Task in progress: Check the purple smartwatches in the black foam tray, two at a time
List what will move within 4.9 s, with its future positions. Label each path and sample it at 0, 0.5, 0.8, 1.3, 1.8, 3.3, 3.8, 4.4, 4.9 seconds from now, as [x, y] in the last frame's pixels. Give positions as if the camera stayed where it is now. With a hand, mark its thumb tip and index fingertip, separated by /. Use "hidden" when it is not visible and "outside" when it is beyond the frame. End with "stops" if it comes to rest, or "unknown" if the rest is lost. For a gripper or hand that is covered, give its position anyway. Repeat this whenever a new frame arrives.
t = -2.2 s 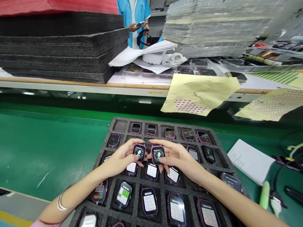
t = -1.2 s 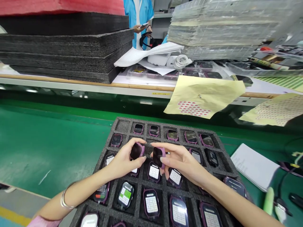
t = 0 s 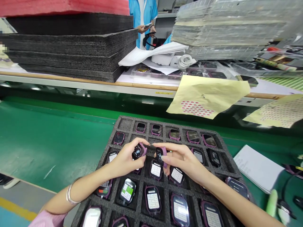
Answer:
purple smartwatch: [139, 151] [138, 152] [138, 150] [135, 149] [135, 149] [144, 153] [143, 151] [137, 141] [135, 140]
purple smartwatch: [161, 155] [161, 155] [161, 155] [163, 155] [164, 157] [163, 156] [163, 156] [152, 142] [155, 144]
left hand: [144, 157]/[149, 146] [144, 158]/[148, 148] [143, 156]/[148, 145] [141, 152]/[145, 142] [140, 153]/[145, 143] [147, 154]/[150, 143] [149, 149]/[148, 143] [142, 151]/[143, 133] [125, 134]/[122, 134]
right hand: [160, 155]/[152, 145] [160, 156]/[152, 145] [160, 156]/[152, 145] [163, 155]/[154, 143] [163, 156]/[154, 146] [162, 148]/[154, 143] [163, 144]/[154, 144] [151, 151]/[148, 136] [135, 128]/[137, 125]

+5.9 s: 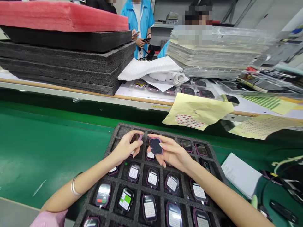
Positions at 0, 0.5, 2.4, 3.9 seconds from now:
purple smartwatch: [136, 139] [140, 146] [142, 154] [150, 156]
purple smartwatch: [156, 146] [159, 147] [171, 156] [169, 156]
left hand: [144, 140]/[144, 134] [144, 147]/[144, 137] [147, 154]/[141, 142] [151, 158]/[151, 148]
right hand: [159, 143]/[148, 135] [160, 146]/[151, 136] [170, 161]/[152, 143] [167, 153]/[160, 143]

